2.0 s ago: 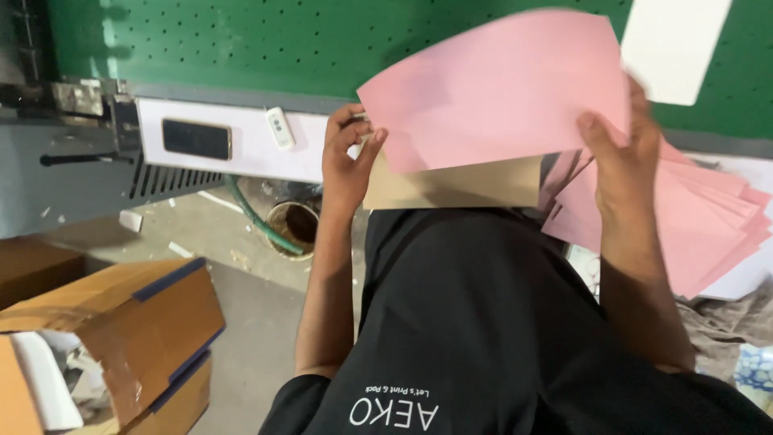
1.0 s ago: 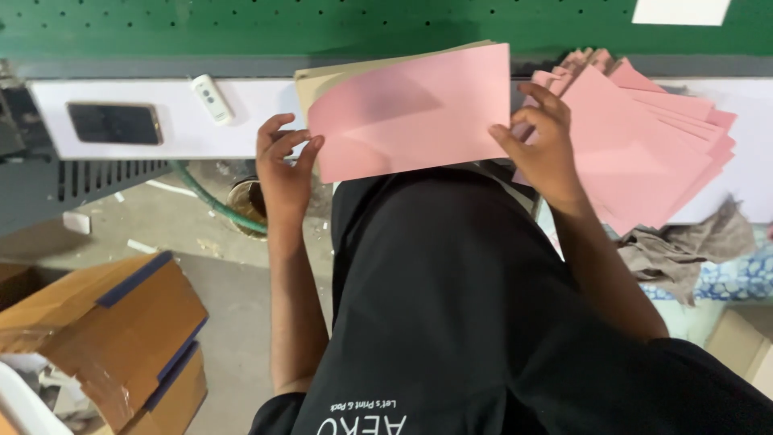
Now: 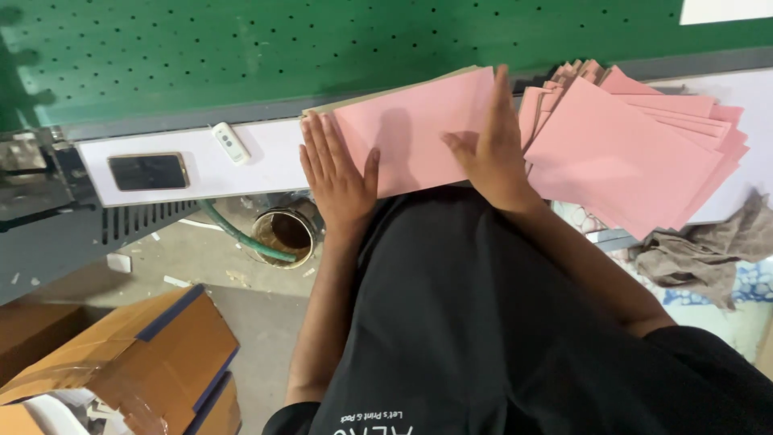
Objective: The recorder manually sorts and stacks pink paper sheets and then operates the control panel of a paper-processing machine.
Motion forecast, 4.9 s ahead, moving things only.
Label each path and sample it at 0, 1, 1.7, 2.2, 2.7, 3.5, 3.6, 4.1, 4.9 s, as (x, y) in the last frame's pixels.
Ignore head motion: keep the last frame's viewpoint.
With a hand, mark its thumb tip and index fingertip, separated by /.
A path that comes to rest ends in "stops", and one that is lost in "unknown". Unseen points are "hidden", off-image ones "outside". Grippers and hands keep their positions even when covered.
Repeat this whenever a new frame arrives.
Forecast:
pink paper sheet: (411, 130) (605, 145) (620, 165) hidden hidden hidden hidden hidden hidden
stack of pink-covered boards: (628, 151) (628, 151) (661, 141) (681, 123) (670, 134) (650, 160) (643, 164) (629, 180) outside
left hand: (376, 149)/(329, 118) (411, 159)/(397, 119) (586, 158)/(543, 98) (547, 86)/(495, 75) (560, 105)/(504, 75) (562, 112)/(522, 74) (579, 117)/(534, 64) (539, 93)/(504, 93) (635, 110)/(625, 10)
right hand: (442, 137)/(506, 71) (725, 140)/(767, 133) (708, 156)/(753, 173) (706, 136)/(721, 146) (714, 137)/(702, 146) (686, 187)/(675, 193) (660, 203)/(664, 214) (669, 221)/(670, 218) outside

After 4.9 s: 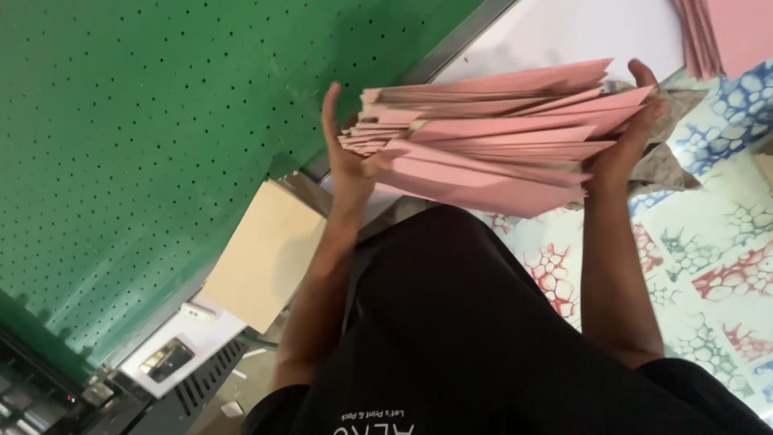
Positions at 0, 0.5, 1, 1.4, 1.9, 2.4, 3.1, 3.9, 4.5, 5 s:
stack of pink-covered boards: (489, 139) (449, 141) (434, 151) (452, 180) (426, 177) (457, 159) (455, 153) (439, 172) (465, 168) (464, 168)
left hand: (394, 160)/(336, 89) (322, 138)/(353, 124) (318, 127)/(361, 122) (399, 180)/(385, 148) (411, 215)/(396, 140) (327, 144)/(345, 133) (324, 145)/(342, 129) (379, 148)/(364, 124) (381, 197)/(369, 144) (380, 209)/(377, 142)
right hand: (655, 103)/(629, 69) (581, 116)/(562, 90) (540, 110)/(517, 87) (549, 118)/(522, 89) (453, 129)/(470, 90) (597, 84)/(561, 60) (558, 78)/(520, 58) (493, 121)/(507, 88) (516, 206)/(556, 122) (533, 192)/(562, 114)

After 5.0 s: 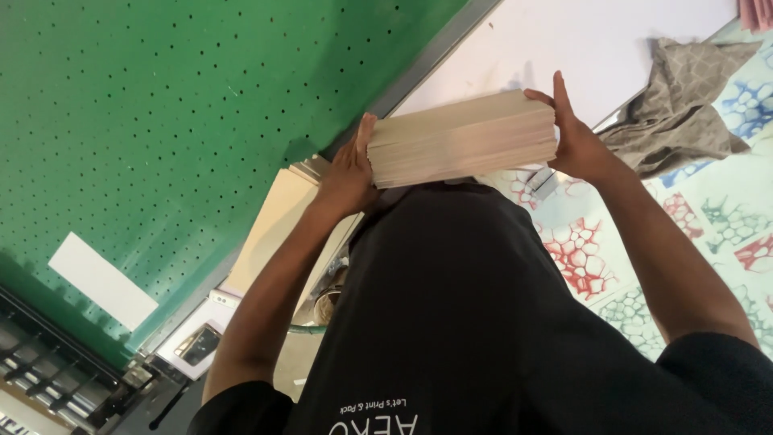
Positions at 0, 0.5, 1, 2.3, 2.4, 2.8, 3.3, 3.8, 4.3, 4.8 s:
stack of pink-covered boards: (461, 139) (477, 105) (496, 84) (479, 97) (476, 92) (473, 105) (482, 111) (482, 102) (489, 92) (464, 101)
left hand: (377, 186)/(365, 116) (407, 156)/(382, 93) (415, 136)/(383, 61) (424, 98)/(359, 91) (416, 94)/(344, 82) (435, 106)/(417, 75) (447, 118)/(415, 81) (466, 109)/(442, 70) (435, 103)/(392, 70) (392, 104)/(356, 81)
right hand: (536, 160)/(560, 72) (535, 113)/(538, 61) (563, 121)/(608, 12) (542, 73)/(606, 30) (538, 72)/(600, 24) (484, 105)/(515, 65) (523, 77)/(570, 30) (536, 61)/(576, 14) (424, 130)/(417, 91) (533, 61)/(583, 20)

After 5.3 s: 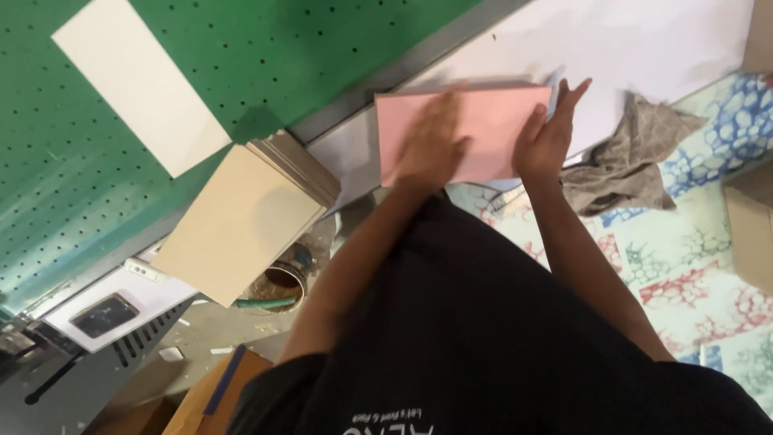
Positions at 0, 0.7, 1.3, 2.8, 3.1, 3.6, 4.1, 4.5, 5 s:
stack of pink-covered boards: (461, 133) (469, 129) (480, 140) (469, 140) (468, 141) (460, 140) (471, 131) (469, 128) (464, 130)
left hand: (471, 139)/(459, 91) (433, 125)/(403, 82) (423, 120)/(399, 80) (401, 112)/(377, 83) (402, 117)/(382, 87) (394, 113)/(377, 85) (394, 113)/(381, 83) stops
right hand: (542, 103)/(593, 80) (471, 121)/(499, 80) (444, 114)/(475, 77) (507, 99)/(545, 72) (437, 86)/(460, 43) (500, 58)/(546, 30) (414, 118)/(438, 75) (474, 107)/(488, 68) (536, 91)/(580, 59)

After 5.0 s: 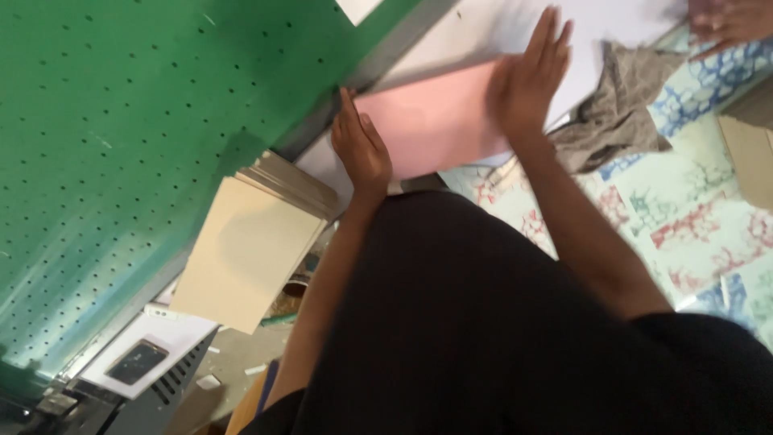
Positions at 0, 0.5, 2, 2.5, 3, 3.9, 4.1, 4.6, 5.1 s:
stack of pink-covered boards: (437, 118) (444, 122) (445, 118) (454, 117) (445, 125) (366, 202) (366, 202) hidden hidden
left hand: (365, 118)/(344, 92) (367, 120)/(350, 93) (368, 118)/(349, 92) (371, 115)/(349, 87) (401, 124)/(377, 89) (339, 253)/(315, 224) (244, 339)/(220, 326) (203, 379)/(196, 374) (191, 397)/(188, 390)
right hand: (501, 56)/(538, 12) (432, 78)/(448, 31) (494, 67)/(534, 29) (379, 120)/(391, 78) (484, 95)/(534, 57) (510, 137)/(527, 106) (417, 117)/(433, 91) (120, 388)/(89, 386) outside

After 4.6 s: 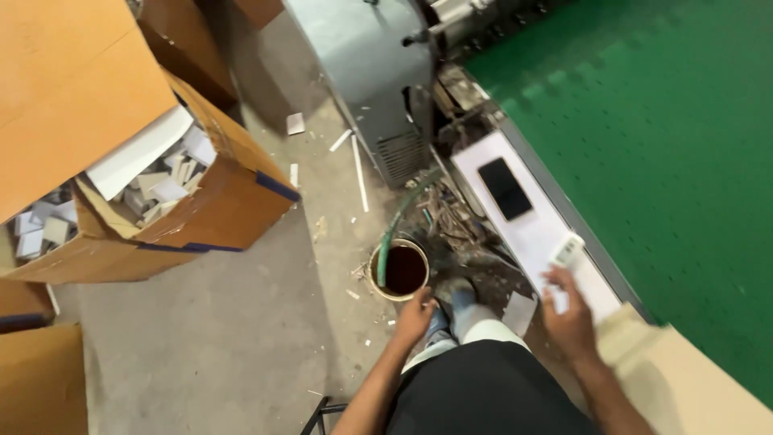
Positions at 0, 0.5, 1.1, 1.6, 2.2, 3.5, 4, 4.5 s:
left hand: (435, 301)/(429, 288) (387, 276)/(385, 268) (263, 182)/(247, 171) (301, 129)/(284, 104) (299, 129)/(282, 108) (293, 127)/(278, 106) (305, 129)/(289, 114) (296, 124)/(289, 116)
right hand: (545, 290)/(551, 267) (403, 245)/(397, 234) (322, 174)/(315, 155) (349, 167)/(339, 149) (341, 169)/(330, 151) (336, 162)/(327, 147) stops

